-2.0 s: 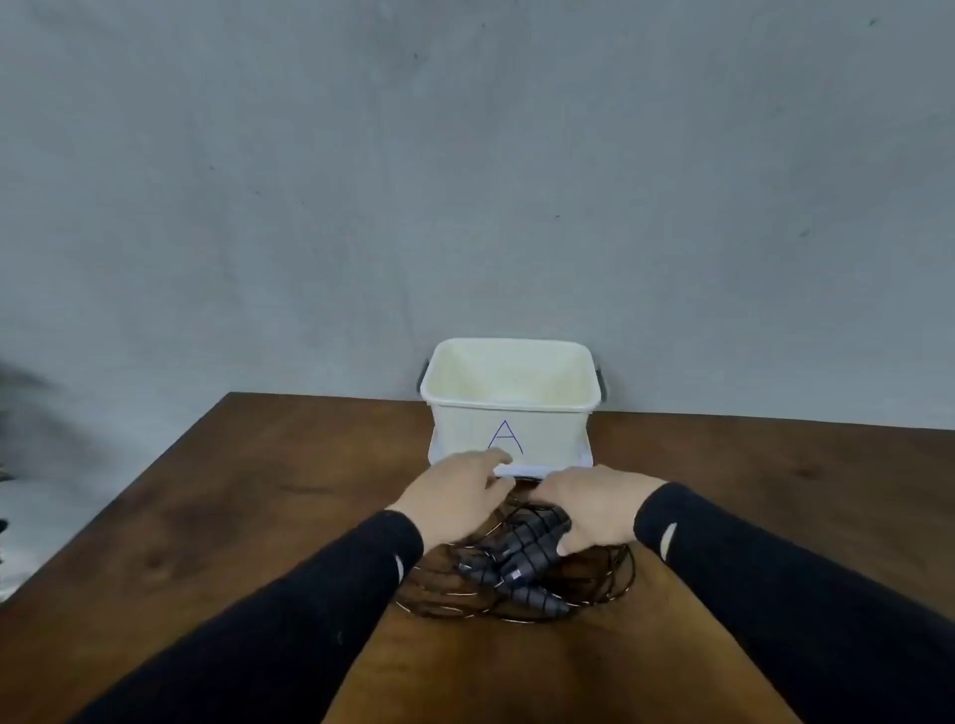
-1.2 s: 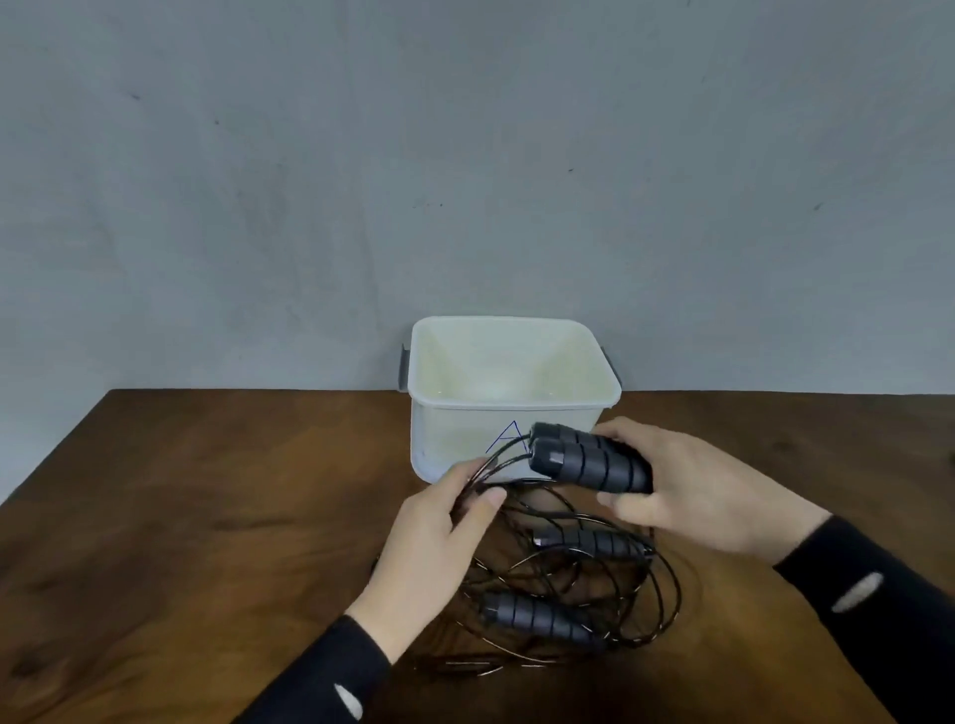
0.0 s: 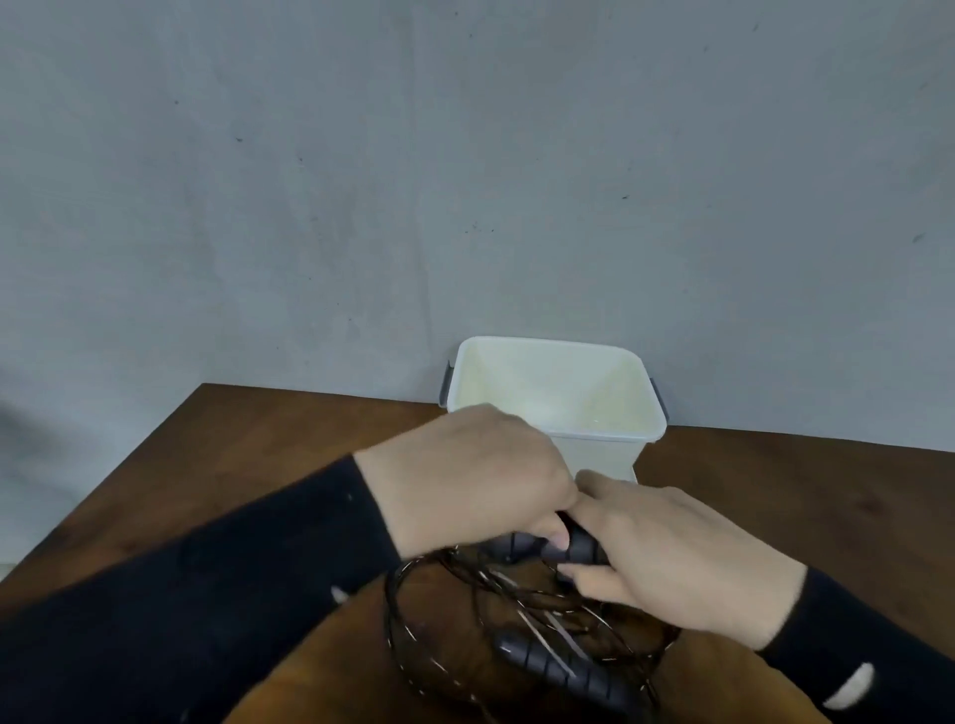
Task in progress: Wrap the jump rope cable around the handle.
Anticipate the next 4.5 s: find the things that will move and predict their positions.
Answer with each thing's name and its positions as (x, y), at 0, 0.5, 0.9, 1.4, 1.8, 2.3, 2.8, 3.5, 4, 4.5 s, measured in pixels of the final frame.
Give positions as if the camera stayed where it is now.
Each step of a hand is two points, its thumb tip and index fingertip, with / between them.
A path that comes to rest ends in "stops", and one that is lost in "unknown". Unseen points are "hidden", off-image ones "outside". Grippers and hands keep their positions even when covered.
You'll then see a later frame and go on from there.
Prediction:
black jump rope with foam handles: (564, 540) (555, 498) (608, 385) (590, 415) (600, 427) (565, 511) (592, 497) (705, 331) (650, 373) (746, 291)
left hand: (576, 522)/(537, 503) (550, 455)/(519, 482) (564, 457)/(575, 496) (565, 469)/(544, 493) (593, 449)/(580, 465) (589, 485)/(537, 449) (561, 480)/(565, 484) (466, 507)/(472, 462) (609, 446)/(617, 456) (550, 514)/(548, 526)
right hand: (556, 567)/(541, 512) (567, 560)/(563, 408) (596, 426)/(592, 366) (597, 449)/(593, 370) (579, 468)/(593, 387) (563, 558)/(566, 498) (600, 564)/(576, 406) (757, 333)/(671, 355) (695, 386)/(629, 402) (803, 278)/(709, 322)

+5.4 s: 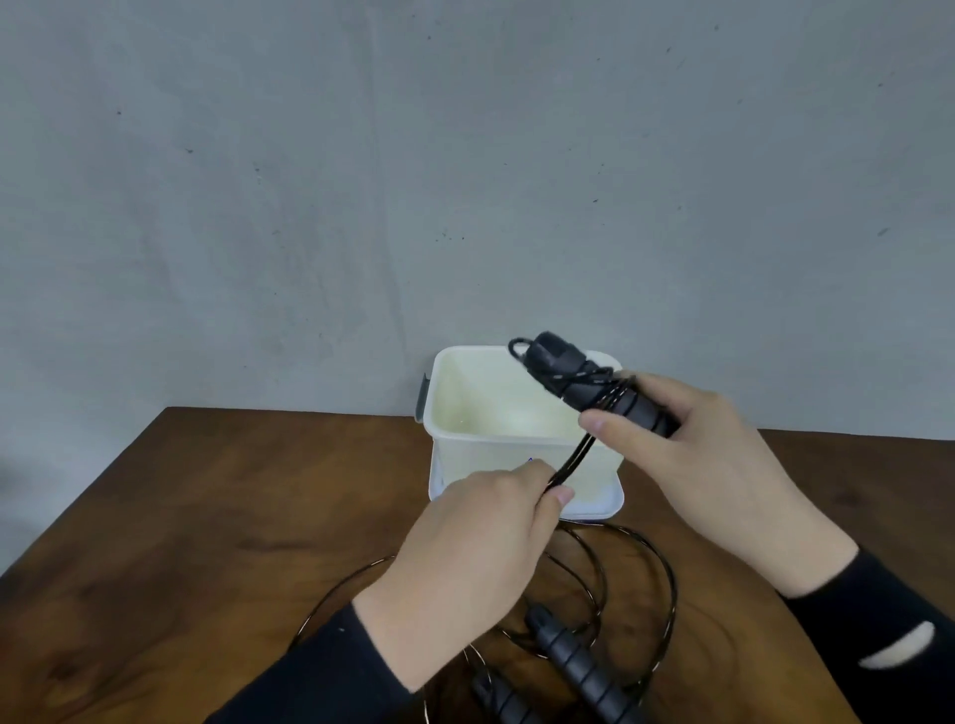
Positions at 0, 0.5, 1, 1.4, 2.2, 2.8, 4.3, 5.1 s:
black jump rope with foam handles: (600, 391) (579, 513) (531, 574) (562, 513) (642, 393) (702, 360) (689, 350) (657, 326)
right hand: (585, 416)/(587, 411) (547, 557)/(567, 494) (540, 654)/(543, 515) (579, 666)/(574, 438) (663, 401)/(627, 393) (760, 384)/(684, 368) (730, 372)/(675, 354) (706, 341)/(644, 340)

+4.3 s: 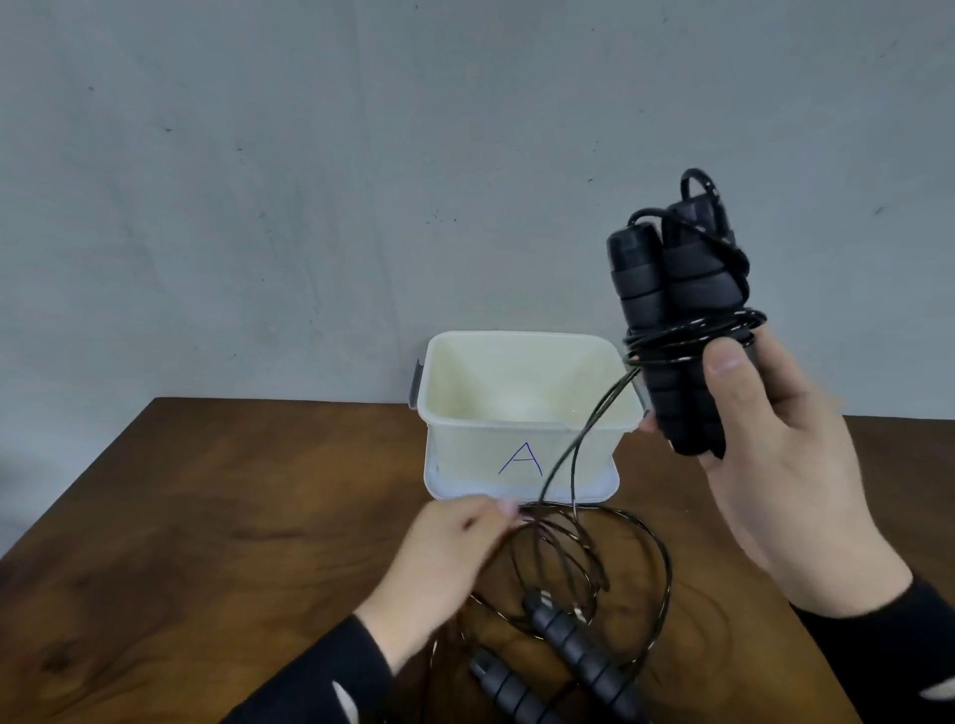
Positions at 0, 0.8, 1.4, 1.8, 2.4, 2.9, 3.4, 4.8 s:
black jump rope with foam handles: (686, 328) (654, 303) (757, 237) (788, 228) (617, 342) (617, 376) (555, 555) (535, 608)
left hand: (511, 499)/(515, 541) (600, 428)/(582, 376) (445, 443)/(415, 493) (344, 449)/(347, 475) (627, 492)/(614, 408) (569, 494)/(529, 509) (539, 544)/(504, 512) (531, 488)/(506, 477)
right hand: (732, 347)/(673, 332) (707, 315)/(642, 317) (828, 245)/(735, 258) (860, 233)/(763, 245) (671, 350)/(601, 342) (635, 393)/(620, 385) (573, 605)/(519, 510) (546, 672)/(543, 557)

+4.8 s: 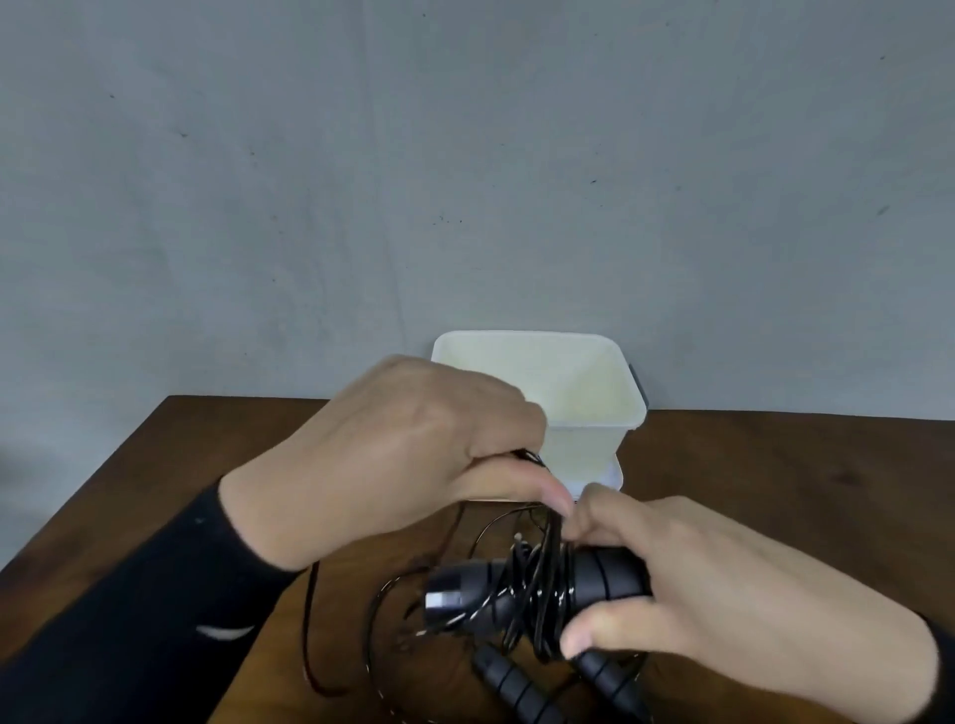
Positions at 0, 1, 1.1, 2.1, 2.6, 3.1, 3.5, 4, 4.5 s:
black jump rope with foam handles: (537, 591) (612, 414) (598, 420) (625, 467) (620, 464) (539, 583) (562, 593) (558, 551) (571, 513)
right hand: (547, 650)/(546, 543) (645, 425)/(640, 389) (626, 437)/(611, 407) (700, 511)/(658, 492) (653, 479)/(662, 447) (558, 604)/(540, 542) (591, 622)/(554, 533) (573, 598)/(554, 495) (577, 556)/(573, 468)

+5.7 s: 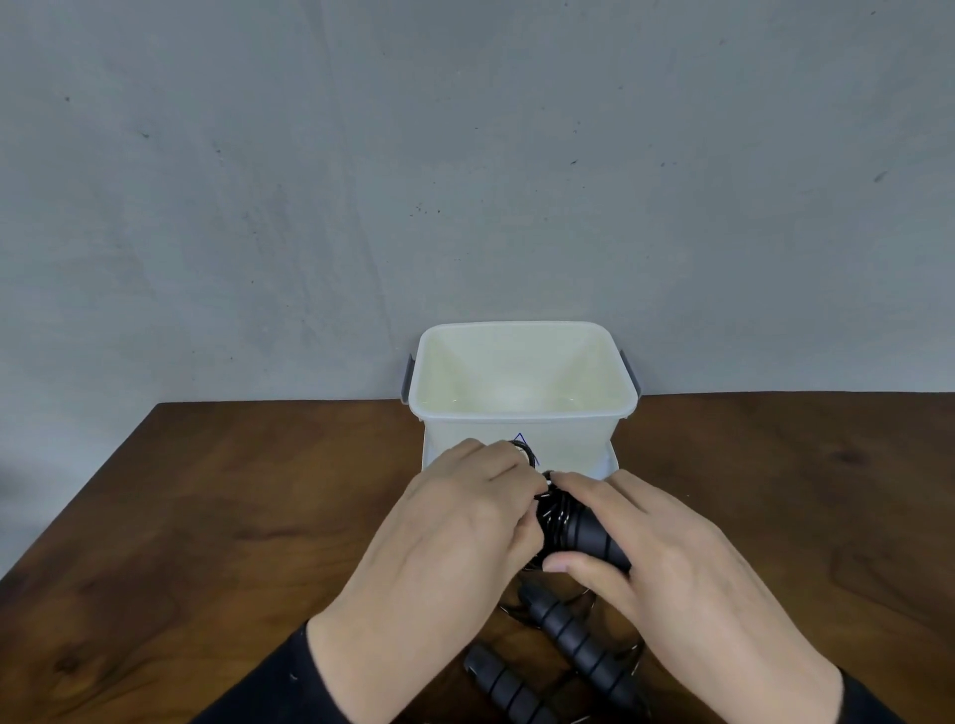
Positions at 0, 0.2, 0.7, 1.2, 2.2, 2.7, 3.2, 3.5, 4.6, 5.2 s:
black jump rope with foam handles: (560, 522) (556, 524) (540, 505) (541, 533) (580, 543) (571, 567) (534, 581) stops
left hand: (523, 502)/(529, 513) (509, 498)/(520, 506) (507, 474)/(506, 425) (515, 521)/(483, 461) (526, 514)/(560, 550) (543, 515)/(573, 520) (494, 554)/(533, 544) (522, 561)/(539, 568) (517, 552)/(522, 529) (529, 565)/(530, 552)
right hand: (549, 553)/(547, 479) (543, 561)/(545, 481) (548, 540)/(550, 475) (554, 574)/(555, 510) (585, 591)/(585, 520) (579, 616)/(572, 555) (551, 619)/(541, 580) (542, 546)/(546, 552) (541, 544)/(528, 544) (546, 550)/(533, 553)

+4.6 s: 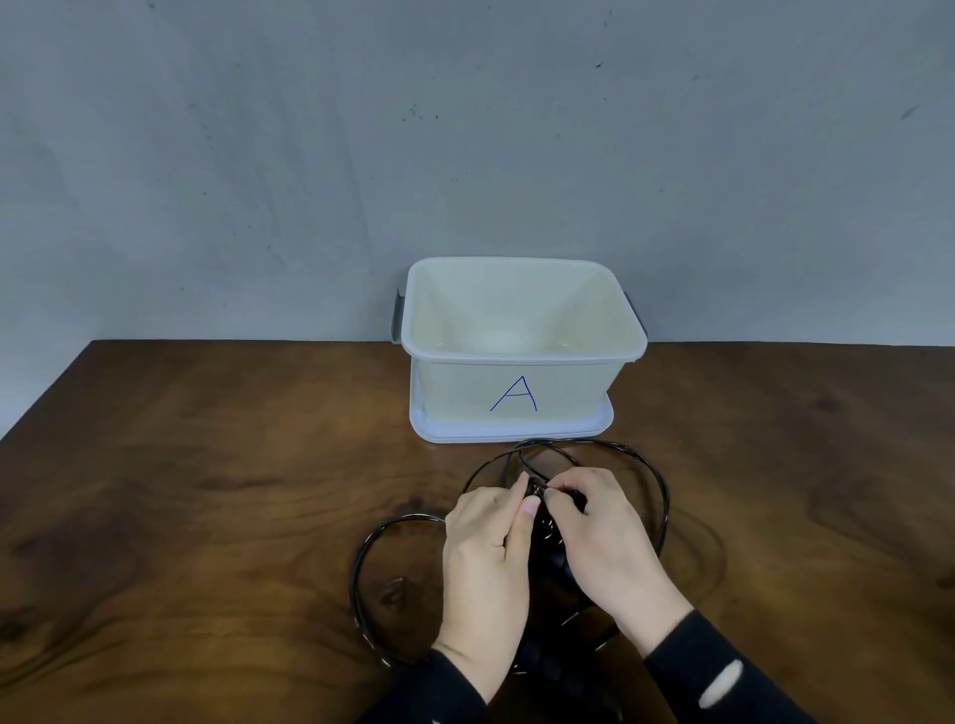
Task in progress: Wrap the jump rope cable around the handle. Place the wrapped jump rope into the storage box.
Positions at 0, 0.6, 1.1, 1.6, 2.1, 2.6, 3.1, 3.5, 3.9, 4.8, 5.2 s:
black jump rope with foam handles: (548, 525) (553, 528) (554, 519) (561, 511) (562, 506) (558, 504) (552, 501) (556, 504) (561, 488) (531, 264) (474, 350)
left hand: (533, 497)/(530, 475) (541, 511)/(539, 498) (544, 512)/(537, 525) (553, 517)/(549, 510) (549, 510)/(560, 504) (567, 524)/(571, 484) (552, 511)/(534, 499) (554, 532)/(549, 481) (556, 526)/(548, 471) (392, 333)/(388, 307) (401, 326)/(402, 310)
right hand: (550, 489)/(538, 490) (556, 495)/(546, 498) (558, 509)/(550, 505) (566, 502)/(555, 498) (559, 492)/(554, 483) (561, 498)/(558, 495) (571, 497)/(575, 505) (582, 492)/(578, 485) (567, 498)/(568, 436) (540, 303)/(522, 240) (491, 363)/(469, 340)

